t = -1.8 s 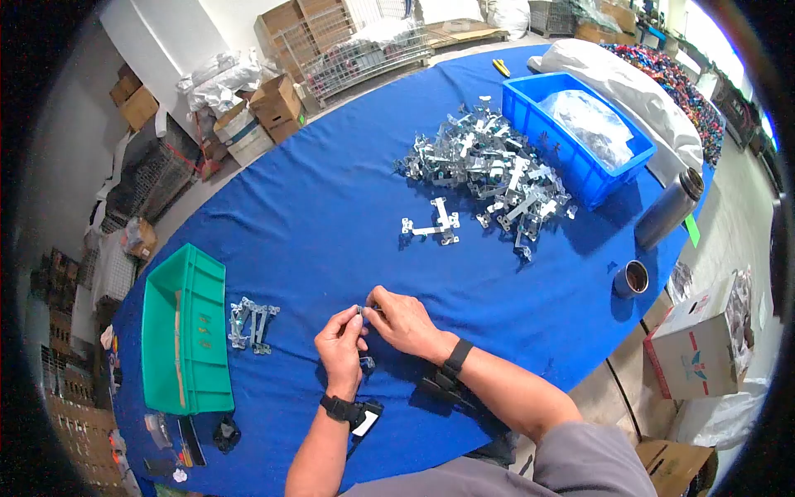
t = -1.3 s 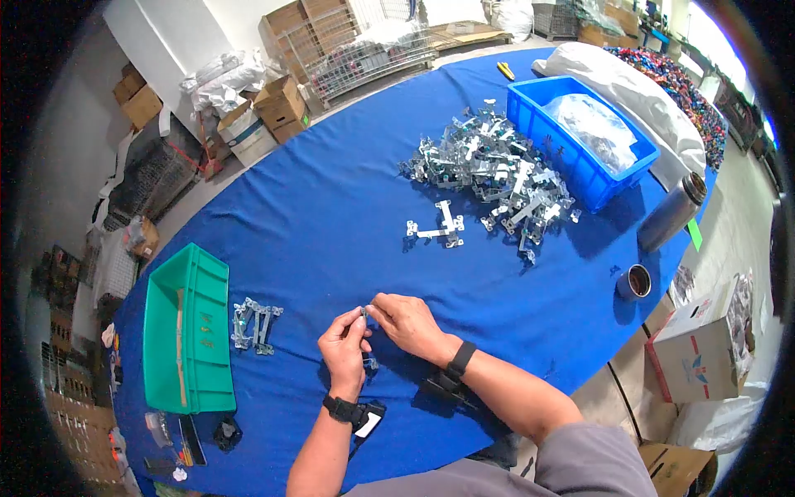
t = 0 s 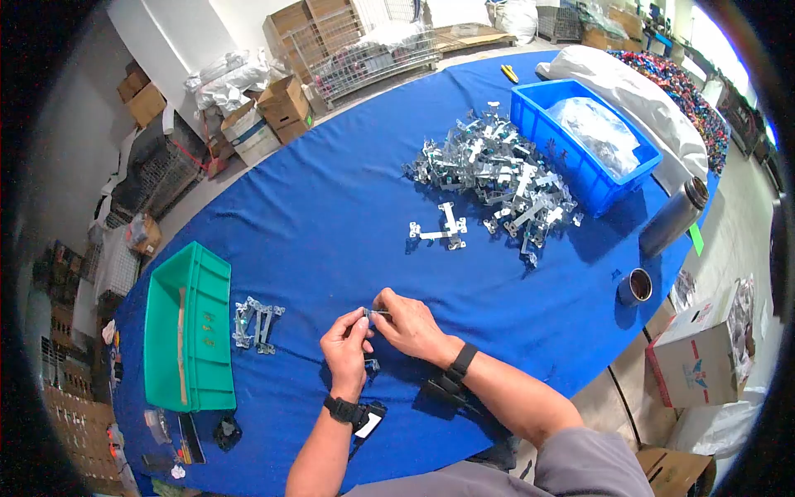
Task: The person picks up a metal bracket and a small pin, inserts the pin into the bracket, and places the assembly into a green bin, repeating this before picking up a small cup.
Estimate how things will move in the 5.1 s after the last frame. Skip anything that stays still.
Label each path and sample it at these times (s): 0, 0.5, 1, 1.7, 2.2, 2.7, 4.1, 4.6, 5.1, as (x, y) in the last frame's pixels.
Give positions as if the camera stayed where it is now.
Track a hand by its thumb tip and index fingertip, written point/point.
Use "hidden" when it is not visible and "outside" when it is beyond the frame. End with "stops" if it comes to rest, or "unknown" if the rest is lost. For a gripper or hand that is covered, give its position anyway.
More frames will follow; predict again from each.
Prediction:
silver metal bracket: (369, 339) (368, 338) (368, 338) (368, 338) (369, 337) (368, 340) (357, 310) (349, 329) (360, 336)
thin metal pin: (381, 312) (374, 310) (375, 309) (374, 309) (380, 312) (378, 312) (388, 297) (380, 303) (377, 310)
left hand: (363, 318)/(363, 309) (363, 319)/(362, 308) (363, 318)/(363, 309) (363, 319)/(363, 309) (364, 319)/(363, 308) (365, 319)/(364, 309) (327, 318)/(342, 298) (329, 315)/(338, 304) (354, 318)/(357, 307)
right hand: (374, 310)/(382, 306) (373, 312)/(381, 309) (372, 313)/(381, 309) (374, 313)/(381, 309) (372, 312)/(380, 304) (373, 310)/(383, 311) (387, 289)/(391, 291) (375, 305)/(379, 307) (376, 312)/(378, 307)

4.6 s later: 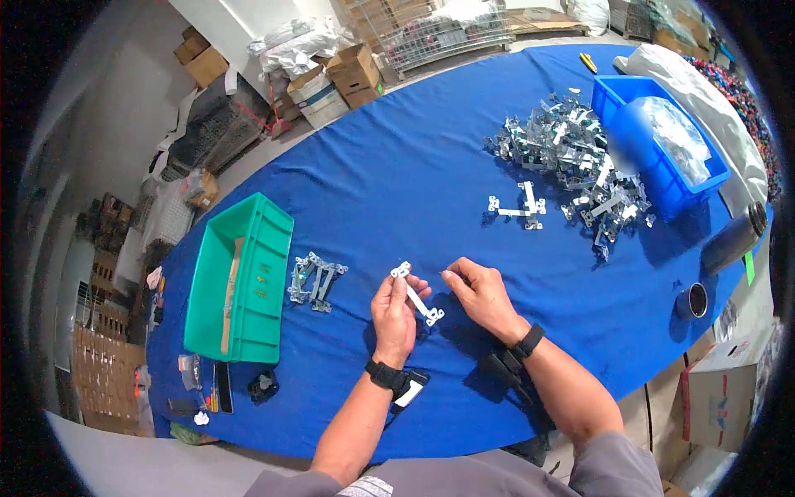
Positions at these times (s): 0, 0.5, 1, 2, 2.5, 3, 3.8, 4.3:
silver metal bracket: (416, 296) (426, 304) (435, 306) stops
left hand: (398, 278)/(408, 268) (423, 285)/(427, 274) (433, 287)/(435, 274) (435, 287)/(436, 281) (434, 287)/(436, 283) (433, 285)/(435, 282) (434, 289)/(433, 280) (436, 288)/(430, 273)

